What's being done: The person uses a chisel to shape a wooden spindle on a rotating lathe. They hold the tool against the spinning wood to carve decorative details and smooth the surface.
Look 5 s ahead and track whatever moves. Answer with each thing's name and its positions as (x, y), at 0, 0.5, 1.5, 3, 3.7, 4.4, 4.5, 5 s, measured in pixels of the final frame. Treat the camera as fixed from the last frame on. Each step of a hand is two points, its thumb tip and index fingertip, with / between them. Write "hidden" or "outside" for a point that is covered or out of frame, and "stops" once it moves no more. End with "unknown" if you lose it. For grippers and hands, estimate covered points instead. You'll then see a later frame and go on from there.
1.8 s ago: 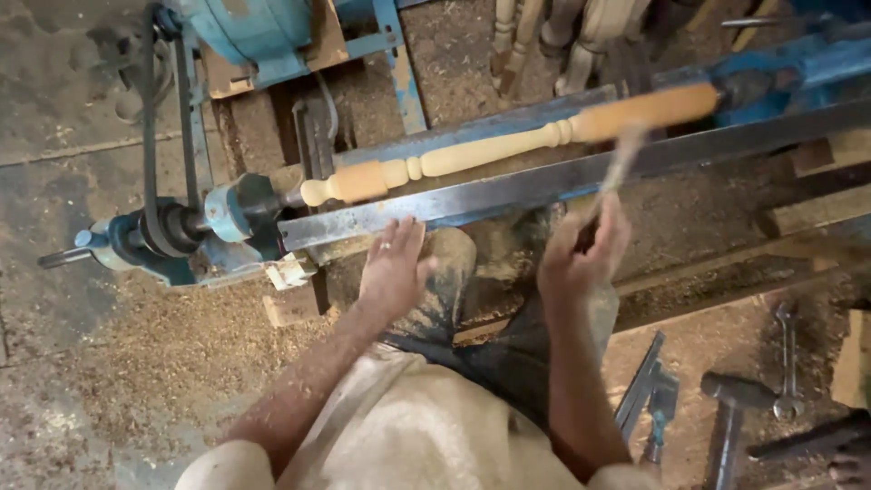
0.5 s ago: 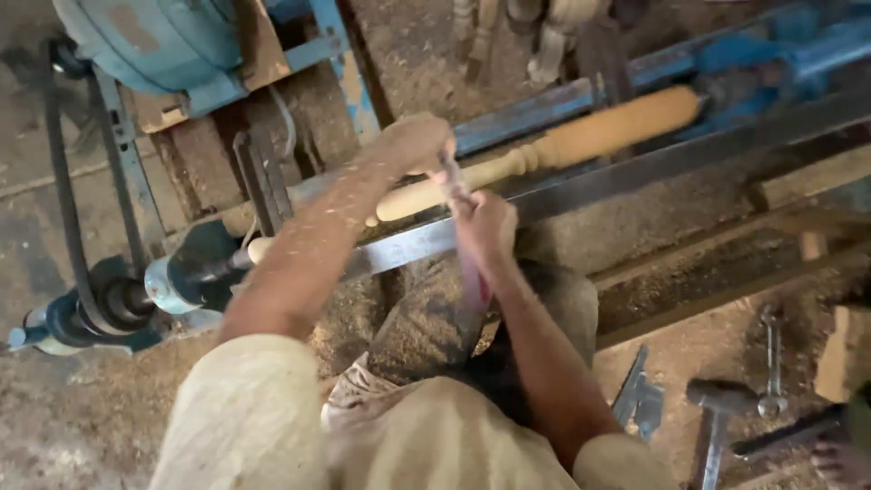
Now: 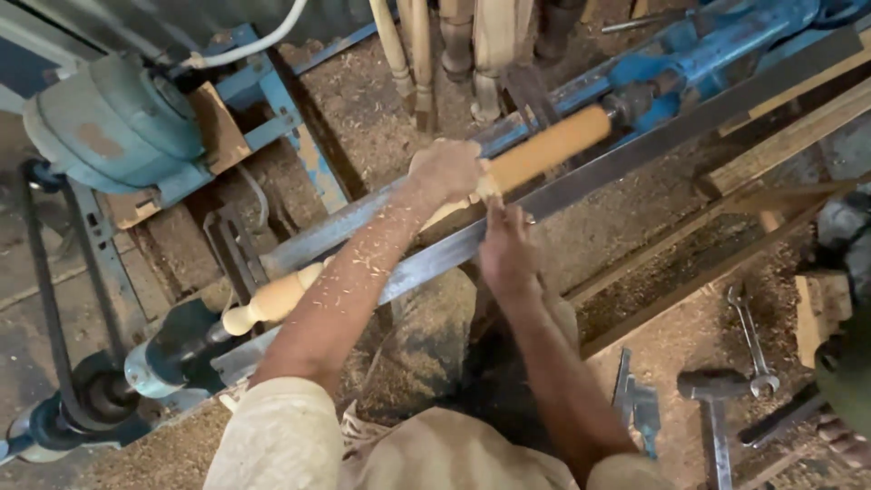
reddish sandpaper strip: (491, 195) (481, 191) (522, 283) (523, 284) (475, 208) (482, 263) stops
left hand: (480, 170)/(469, 167) (468, 171)/(459, 168) (465, 180)/(457, 189) (458, 181)/(456, 189) (464, 200)/(463, 189) (478, 169)/(475, 166) (479, 171)/(476, 166) (484, 173)/(480, 163)
right hand: (495, 230)/(498, 200) (493, 219)/(499, 193) (487, 226)/(491, 195) (487, 224)/(491, 193) (484, 226)/(476, 209) (484, 197)/(487, 204) (483, 196)/(488, 204) (490, 190)/(495, 203)

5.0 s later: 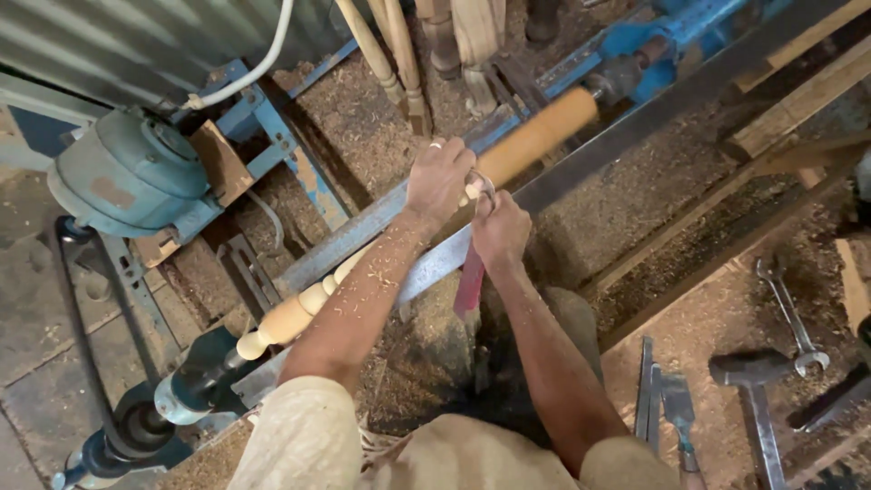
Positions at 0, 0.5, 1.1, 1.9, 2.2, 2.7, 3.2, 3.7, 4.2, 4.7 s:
reddish sandpaper strip: (472, 269) (527, 274) (528, 275) (525, 266) (465, 210) (477, 228) (471, 205) (476, 194) (525, 274) (458, 206)
left hand: (472, 178)/(467, 168) (470, 167)/(456, 166) (452, 193)/(441, 195) (456, 187)/(454, 196) (453, 198)/(451, 187) (458, 184)/(455, 173) (454, 182)/(454, 178) (466, 187)/(459, 180) (458, 194)/(456, 202) (450, 174)/(444, 187)
right hand: (482, 194)/(489, 206) (479, 227)/(482, 195) (472, 227)/(465, 199) (467, 226)/(470, 199) (471, 223)/(472, 214) (468, 207)/(481, 214) (466, 210)/(476, 214) (478, 222)/(477, 202) (468, 227)/(469, 201) (466, 220)/(459, 196)

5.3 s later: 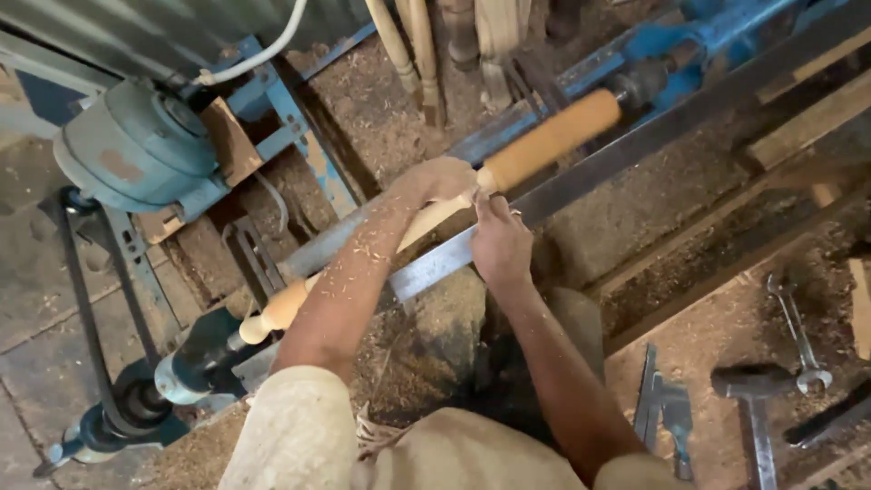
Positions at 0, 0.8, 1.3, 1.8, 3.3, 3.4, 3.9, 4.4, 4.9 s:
reddish sandpaper strip: (476, 195) (477, 195) (492, 203) (494, 194) (532, 278) (536, 277) (530, 284) (484, 194) (496, 191)
left hand: (472, 197)/(462, 193) (468, 183)/(466, 174) (476, 164)/(476, 163) (481, 174)/(474, 168) (474, 196)/(475, 198) (473, 198)/(475, 200) (471, 193)/(466, 193) (468, 176)/(469, 172) (481, 170)/(476, 170)
right hand: (483, 221)/(480, 193) (482, 217)/(483, 199) (487, 199)/(497, 205) (495, 199)/(504, 205) (481, 225)/(485, 196) (480, 224)/(484, 197) (480, 229)/(480, 199) (486, 202)/(495, 208) (494, 207)/(497, 193)

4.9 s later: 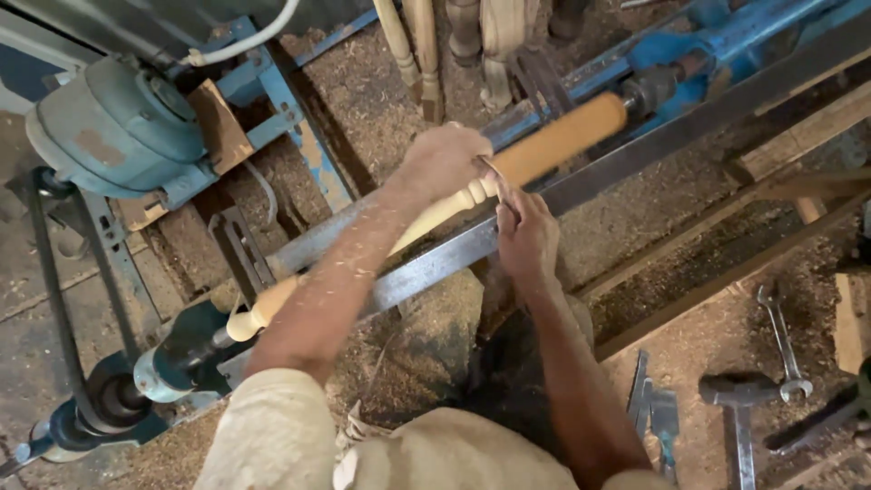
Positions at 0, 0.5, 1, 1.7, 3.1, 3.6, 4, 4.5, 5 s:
reddish sandpaper strip: (501, 188) (530, 285) (527, 285) (476, 206) (522, 283) (476, 182) (475, 188) (481, 272) (473, 273)
left hand: (487, 166)/(481, 164) (472, 182)/(468, 189) (460, 181)/(461, 190) (465, 176)/(462, 182) (466, 173)/(464, 184) (479, 150)/(472, 154) (473, 178)/(468, 177) (465, 186)/(460, 181) (457, 184)/(455, 169)
right hand: (498, 204)/(501, 190) (479, 222)/(486, 191) (476, 230)/(482, 196) (481, 223)/(480, 192) (471, 226)/(480, 189) (488, 198)/(476, 175) (479, 207)/(478, 193) (466, 199)/(482, 223) (461, 198)/(472, 208)

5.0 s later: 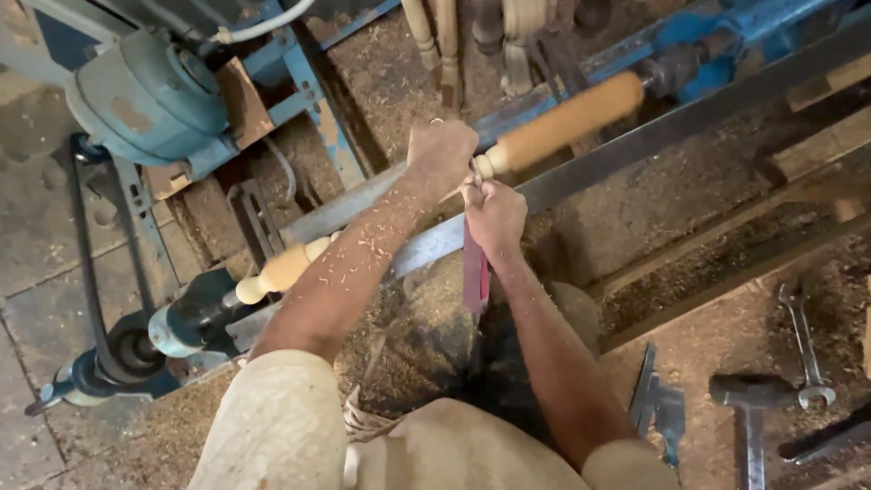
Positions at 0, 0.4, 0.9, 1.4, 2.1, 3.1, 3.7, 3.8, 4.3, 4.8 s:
reddish sandpaper strip: (474, 261) (481, 257) (474, 255) (487, 251) (478, 261) (474, 267) (472, 261) (473, 260) (472, 254) (506, 261)
left hand: (461, 173)/(459, 158) (465, 175)/(460, 160) (468, 171)/(464, 158) (464, 169)/(463, 157) (454, 176)/(450, 161) (437, 187)/(432, 176) (458, 186)/(450, 162) (460, 184)/(453, 161) (474, 166)/(471, 154) (454, 145)/(446, 135)
right hand: (464, 186)/(475, 197) (465, 188)/(477, 200) (468, 186)/(478, 197) (464, 188)/(470, 204) (459, 189)/(463, 196) (441, 201)/(456, 210) (457, 188)/(469, 204) (461, 187)/(471, 204) (472, 182)/(480, 199) (516, 224)/(509, 222)

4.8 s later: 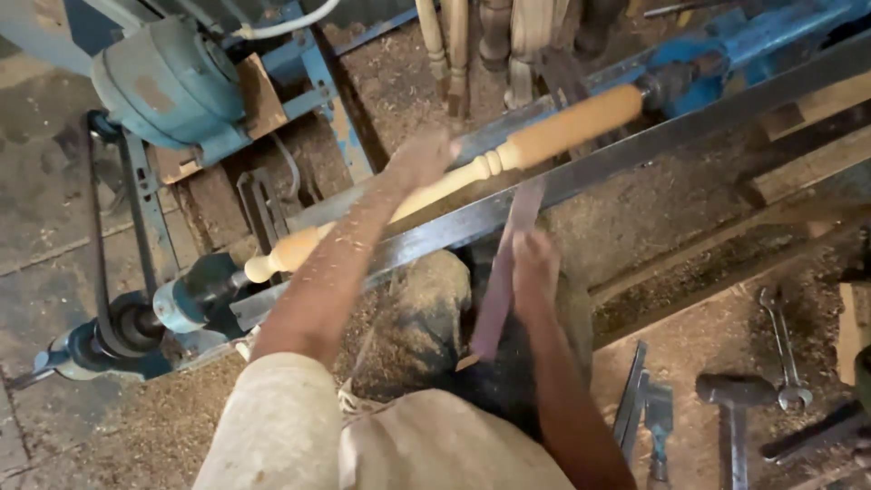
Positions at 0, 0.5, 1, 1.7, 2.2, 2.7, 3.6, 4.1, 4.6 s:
reddish sandpaper strip: (504, 272) (475, 269) (437, 283) (460, 274) (431, 286) (450, 280) (471, 270) (494, 256) (477, 188)
left hand: (460, 160)/(452, 151) (452, 173)/(443, 185) (412, 202)/(410, 208) (453, 198)/(447, 196) (402, 224)/(399, 220) (444, 211)/(432, 213) (468, 202)/(460, 196) (476, 134)/(476, 125) (473, 195)/(465, 186)
right hand: (515, 237)/(508, 235) (470, 236)/(458, 227) (434, 241)/(422, 226) (459, 225)/(445, 214) (424, 238)/(410, 232) (446, 228)/(432, 216) (469, 215)/(456, 215) (501, 233)/(491, 243) (472, 198)/(486, 210)

